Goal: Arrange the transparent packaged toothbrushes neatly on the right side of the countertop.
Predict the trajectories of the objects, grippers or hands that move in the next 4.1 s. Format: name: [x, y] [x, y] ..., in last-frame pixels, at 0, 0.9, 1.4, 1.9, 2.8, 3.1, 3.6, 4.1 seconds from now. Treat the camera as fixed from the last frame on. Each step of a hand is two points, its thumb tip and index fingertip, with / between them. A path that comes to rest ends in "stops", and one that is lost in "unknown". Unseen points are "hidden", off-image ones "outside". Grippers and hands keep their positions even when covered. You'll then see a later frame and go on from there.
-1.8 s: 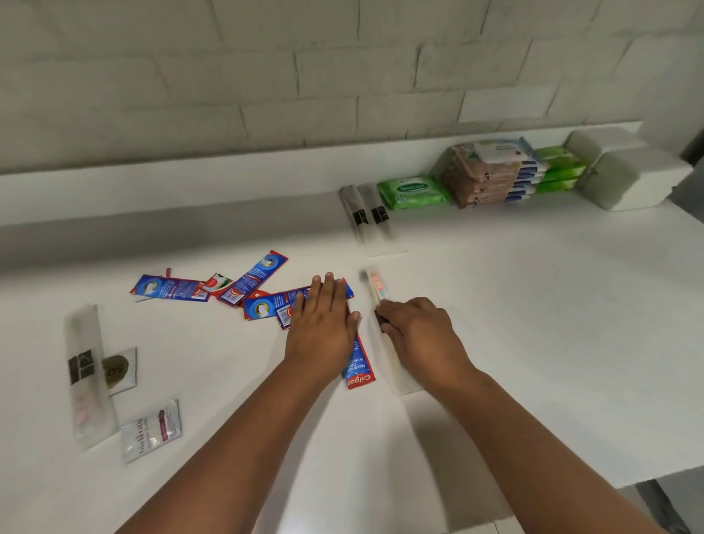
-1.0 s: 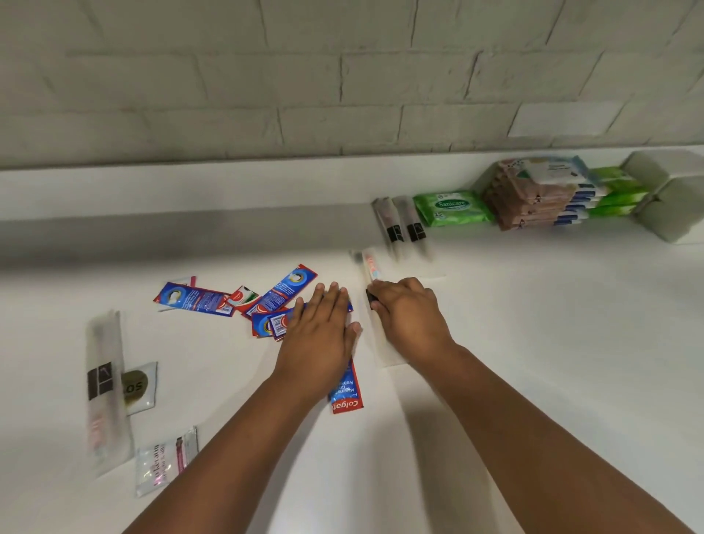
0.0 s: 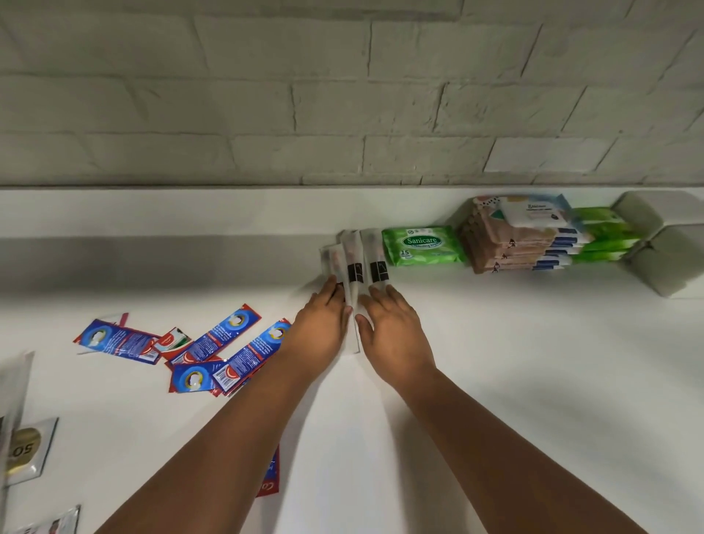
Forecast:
toothbrush in translucent wrapper: [339, 288] [337, 273] stops
toothbrush in translucent wrapper: [7, 424] [7, 424] [7, 424] [7, 424] [16, 430] [75, 370] [235, 324] [304, 278]
left hand: [352, 304]/[344, 287] [343, 281]/[340, 261] [263, 325]/[261, 303] [3, 415]/[1, 393] outside [48, 363]/[50, 350] [237, 309]/[223, 299] [315, 266]/[300, 268]
right hand: [362, 313]/[363, 299] [369, 310]/[364, 297] [297, 355]/[290, 333] [103, 430]/[104, 409] outside [31, 414]/[71, 398] [225, 351]/[232, 349] [322, 307]/[324, 296]

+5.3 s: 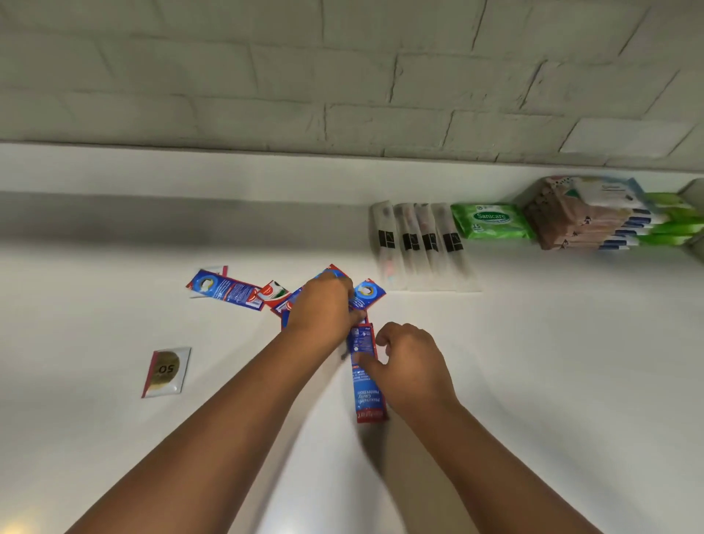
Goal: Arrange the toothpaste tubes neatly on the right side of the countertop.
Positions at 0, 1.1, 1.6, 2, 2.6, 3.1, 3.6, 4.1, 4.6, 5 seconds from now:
blue and red Colgate toothpaste sachet: [366, 372] [445, 396] [403, 406] [384, 423] [377, 416] [374, 425] [376, 465] [376, 465] hidden hidden
blue and red Colgate toothpaste sachet: [361, 297] [371, 391] [377, 418] hidden hidden hidden hidden hidden hidden hidden
blue and red Colgate toothpaste sachet: [312, 324] [312, 324] [312, 324] [312, 324] [312, 324] [348, 323] [372, 352] [376, 394] [382, 398] [383, 392]
left hand: [365, 309]/[350, 291] [358, 379]/[355, 385] [372, 350]/[377, 376] [373, 372]/[368, 364] [376, 369]/[360, 365] [351, 328]/[343, 313] [375, 321]/[378, 324] [375, 363]/[368, 356] [379, 367]/[366, 363] [378, 374]/[365, 365]
right hand: [357, 347]/[377, 339] [447, 356]/[452, 364] [425, 384]/[423, 387] [399, 399]/[397, 389] [384, 403]/[380, 384] [382, 357]/[381, 352] [391, 346]/[403, 335] [389, 380]/[400, 365] [384, 395]/[385, 374] [375, 446]/[376, 404]

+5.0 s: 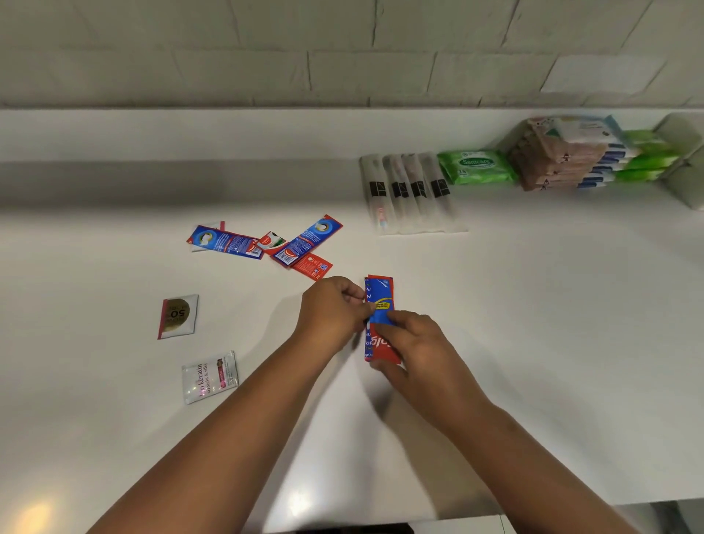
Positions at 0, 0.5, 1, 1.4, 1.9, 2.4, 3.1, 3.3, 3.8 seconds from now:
blue and red Colgate toothpaste sachet: [381, 317] [372, 286] [359, 245] [351, 211] [347, 185] [349, 172] stops
blue toothpaste sachet: [307, 240] [307, 240] [307, 240] [307, 240] [307, 240] [307, 240] [330, 249] [328, 261] [349, 286]
left hand: [375, 303]/[363, 297] [363, 269]/[355, 269] [316, 246]/[311, 228] [304, 248]/[300, 236] [305, 242]/[301, 229] [305, 242]/[300, 228] [316, 246]/[322, 244] [327, 261]/[331, 259] [350, 291]/[347, 272]
right hand: [376, 363]/[375, 328] [377, 350]/[376, 317] [363, 281]/[363, 260] [348, 232]/[347, 219] [347, 209]/[352, 200] [345, 191]/[349, 181] [347, 224]/[342, 227] [348, 255]/[344, 258] [364, 308]/[357, 306]

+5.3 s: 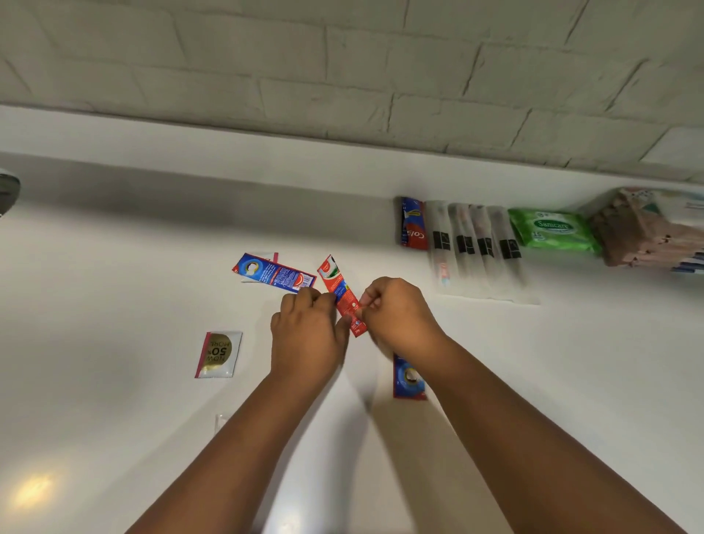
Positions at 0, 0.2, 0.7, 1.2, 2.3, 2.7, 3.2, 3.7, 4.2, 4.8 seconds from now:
red toothpaste sachet: [343, 295] [373, 310] [411, 354] [410, 353] [410, 383] [410, 383] [410, 383] hidden hidden hidden
blue toothpaste sachet: [274, 274] [274, 274] [274, 274] [274, 274] [280, 276] [368, 296] [412, 349] [410, 352] [410, 349] [415, 297]
left hand: [344, 311]/[331, 299] [372, 310]/[368, 294] [407, 356]/[405, 335] [410, 347]/[400, 326] [286, 287]/[279, 279] [367, 311]/[357, 298] [400, 356]/[401, 333] [407, 366]/[408, 339] [404, 387]/[417, 356] [407, 330]/[417, 308]
right hand: [359, 306]/[362, 305] [383, 323]/[392, 323] [426, 375]/[415, 347] [420, 361]/[417, 334] [300, 280]/[308, 274] [385, 311]/[390, 312] [423, 366]/[426, 359] [415, 376]/[413, 360] [416, 393]/[410, 370] [419, 338]/[415, 323]

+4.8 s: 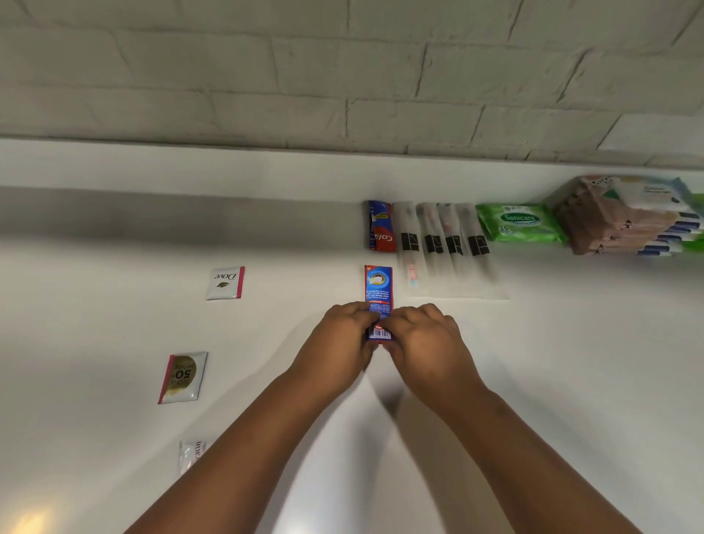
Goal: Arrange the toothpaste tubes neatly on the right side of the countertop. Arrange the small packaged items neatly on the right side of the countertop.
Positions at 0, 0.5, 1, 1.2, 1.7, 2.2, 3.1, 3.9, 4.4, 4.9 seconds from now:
blue toothpaste sachet: [380, 302] [364, 280] [352, 251] [351, 239] [356, 226] stops
white Dove sachet: [225, 283] [225, 283] [225, 283] [225, 283] [225, 283] [225, 283] [243, 316] [267, 458] outside outside
silver and pink keratin sachet: [191, 454] [191, 454] [191, 454] [191, 454] [191, 454] [191, 454] [191, 454] [203, 458] [210, 460] [214, 452]
left hand: [375, 336]/[384, 312] [368, 313]/[371, 293] [351, 282]/[353, 275] [348, 269]/[355, 262] [351, 253]/[352, 241] [353, 250]/[355, 234] [248, 319]/[249, 311] [301, 370]/[303, 368] [218, 457]/[217, 414] [234, 452]/[221, 429]
right hand: [388, 343]/[384, 327] [379, 310]/[370, 303] [359, 276]/[355, 272] [363, 265]/[357, 259] [381, 254]/[387, 241] [380, 250]/[386, 237] [286, 309]/[278, 295] [316, 413]/[316, 404] [263, 433]/[263, 422] [243, 437]/[242, 436]

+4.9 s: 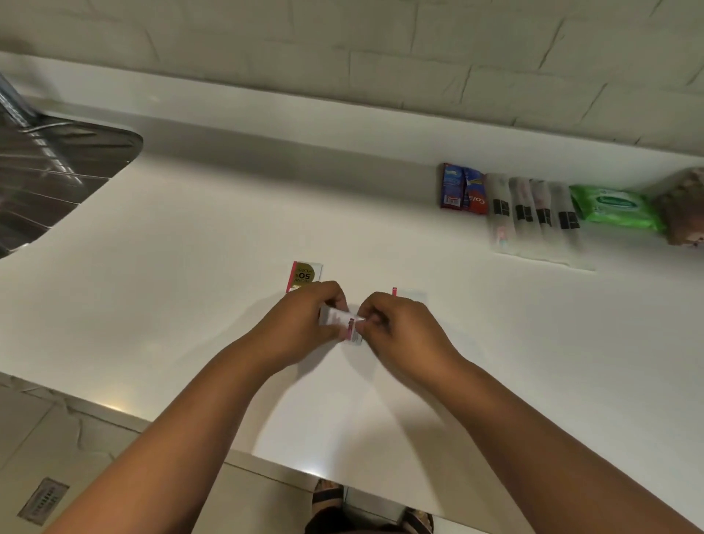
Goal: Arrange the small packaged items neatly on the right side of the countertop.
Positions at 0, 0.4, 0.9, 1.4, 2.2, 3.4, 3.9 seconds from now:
silver and pink keratin sachet: [343, 324] [406, 296] [410, 307] [385, 296] [344, 278] [344, 278] [400, 320]
white sachet with gold circle: [305, 275] [305, 275] [305, 275] [309, 277] [322, 282] [410, 306] [407, 302]
left hand: [351, 332]/[345, 312] [391, 292]/[383, 282] [400, 298]/[393, 290] [302, 260]/[296, 260] [306, 278]/[313, 270] [393, 301]/[400, 294] [398, 322]/[409, 298]
right hand: [361, 322]/[360, 321] [424, 302]/[425, 319] [427, 313]/[435, 325] [354, 279]/[357, 274] [324, 287]/[338, 270] [418, 310]/[424, 304] [419, 322]/[410, 309]

